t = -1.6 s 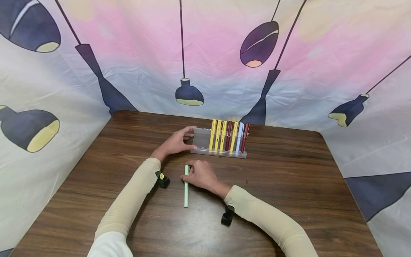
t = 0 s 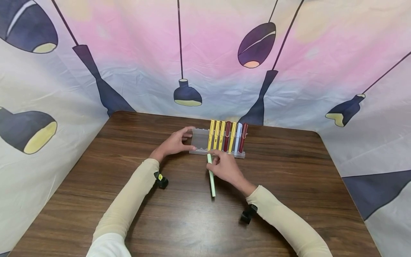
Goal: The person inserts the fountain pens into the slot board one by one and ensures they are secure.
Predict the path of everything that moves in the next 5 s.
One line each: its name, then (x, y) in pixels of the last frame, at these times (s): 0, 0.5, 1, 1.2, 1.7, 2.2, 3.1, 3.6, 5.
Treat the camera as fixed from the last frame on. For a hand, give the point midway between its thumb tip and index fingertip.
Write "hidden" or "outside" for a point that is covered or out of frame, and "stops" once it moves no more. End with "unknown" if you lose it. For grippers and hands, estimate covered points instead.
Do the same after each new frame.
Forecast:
light green fountain pen: (211, 176) (211, 164) (210, 150) (210, 146) (208, 137) stops
right hand: (203, 159) (201, 147) (202, 134) (202, 130) (201, 122) (201, 118) (198, 124) (200, 124) (216, 126)

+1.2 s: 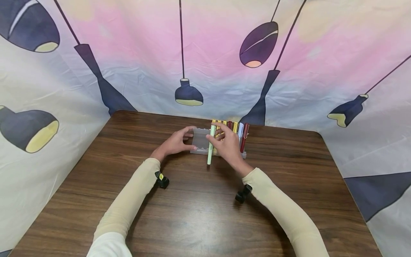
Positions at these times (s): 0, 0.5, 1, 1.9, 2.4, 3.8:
light green fountain pen: (211, 146) (209, 137) stops
right hand: (203, 130) (202, 121) (202, 118) (199, 123) (201, 124) (218, 126)

